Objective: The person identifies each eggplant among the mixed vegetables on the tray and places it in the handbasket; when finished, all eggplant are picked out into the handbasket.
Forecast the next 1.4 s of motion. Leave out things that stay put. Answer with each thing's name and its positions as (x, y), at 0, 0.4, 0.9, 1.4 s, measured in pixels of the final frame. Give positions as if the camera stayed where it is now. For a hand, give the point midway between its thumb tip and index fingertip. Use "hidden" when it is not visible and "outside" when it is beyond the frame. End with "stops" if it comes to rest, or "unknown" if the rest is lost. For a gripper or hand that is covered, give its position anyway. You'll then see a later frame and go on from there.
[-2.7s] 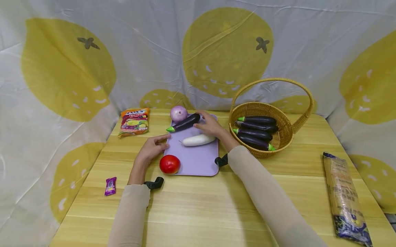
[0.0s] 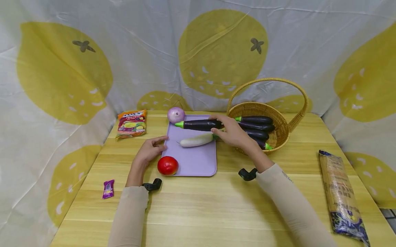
dark purple eggplant: (200, 125) (220, 124) (247, 126) (256, 130)
right hand: (206, 124) (226, 124) (252, 127) (261, 131)

